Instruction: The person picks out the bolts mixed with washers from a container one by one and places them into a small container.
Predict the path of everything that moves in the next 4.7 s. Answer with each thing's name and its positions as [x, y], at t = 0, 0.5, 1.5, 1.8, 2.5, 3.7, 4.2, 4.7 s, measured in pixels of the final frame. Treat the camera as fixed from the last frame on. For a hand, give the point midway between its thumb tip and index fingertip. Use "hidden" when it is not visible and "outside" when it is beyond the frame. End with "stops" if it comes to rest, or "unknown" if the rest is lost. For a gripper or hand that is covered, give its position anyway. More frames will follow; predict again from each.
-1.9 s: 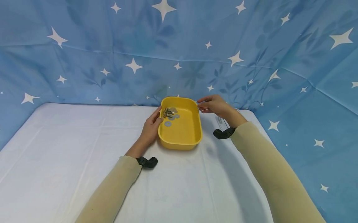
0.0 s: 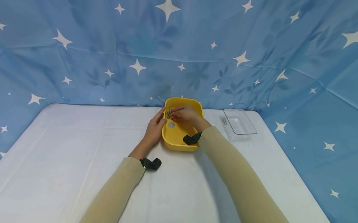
small metal bolt: hidden hidden hidden hidden hidden [168, 117] [169, 114] [183, 109]
right hand: [174, 112] [173, 112] [174, 114] [174, 113] [173, 113] [170, 116] [171, 113] [186, 110]

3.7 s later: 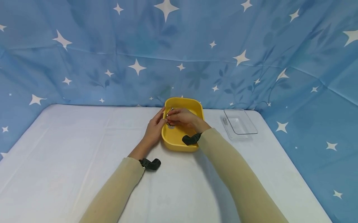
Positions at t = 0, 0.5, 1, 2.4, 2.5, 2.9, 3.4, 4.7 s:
small metal bolt: [168, 117] [169, 114] [183, 109] [227, 111] [229, 112] [230, 119] [229, 121] [227, 121]
right hand: [169, 116] [171, 113] [186, 110] [230, 110] [232, 111] [233, 119] [233, 121] [215, 101]

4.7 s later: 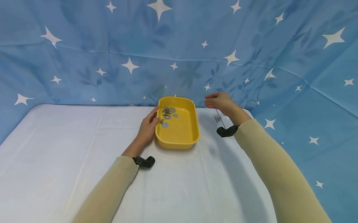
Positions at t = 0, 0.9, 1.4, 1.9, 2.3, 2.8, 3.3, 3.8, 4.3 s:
small metal bolt: [161, 121] [161, 121] [161, 121] [161, 121] [162, 121] [161, 122] [164, 120] [168, 118] [190, 110]
right hand: [207, 99] [178, 112] [168, 119] [167, 117] [167, 116] [163, 118] [162, 119] [170, 114] [192, 106]

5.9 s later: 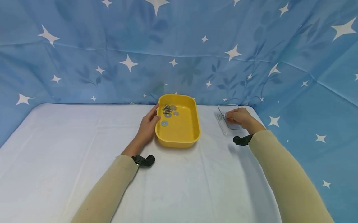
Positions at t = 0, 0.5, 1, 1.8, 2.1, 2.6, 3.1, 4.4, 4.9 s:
right hand: [228, 115] [227, 117] [229, 117] [214, 103] [202, 102] [182, 103] [172, 106] [166, 109] [166, 110]

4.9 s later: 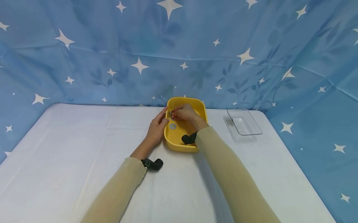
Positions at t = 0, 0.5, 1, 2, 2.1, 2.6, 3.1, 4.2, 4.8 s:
small metal bolt: hidden hidden [170, 115] [171, 113] [172, 113] [176, 111] [190, 107] [235, 111] [240, 116]
right hand: [174, 112] [174, 112] [173, 113] [173, 114] [173, 114] [177, 111] [192, 106] [237, 110] [242, 115]

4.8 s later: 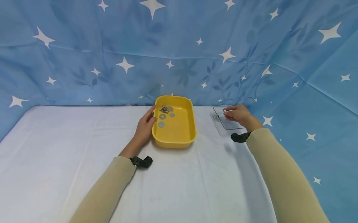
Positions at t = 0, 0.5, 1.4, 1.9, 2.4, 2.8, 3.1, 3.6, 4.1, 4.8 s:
small metal bolt: [225, 112] [220, 116] stops
right hand: [227, 111] [224, 116] [224, 116] [223, 105] [206, 99] [192, 99] [182, 100] [170, 104] [167, 103] [167, 103]

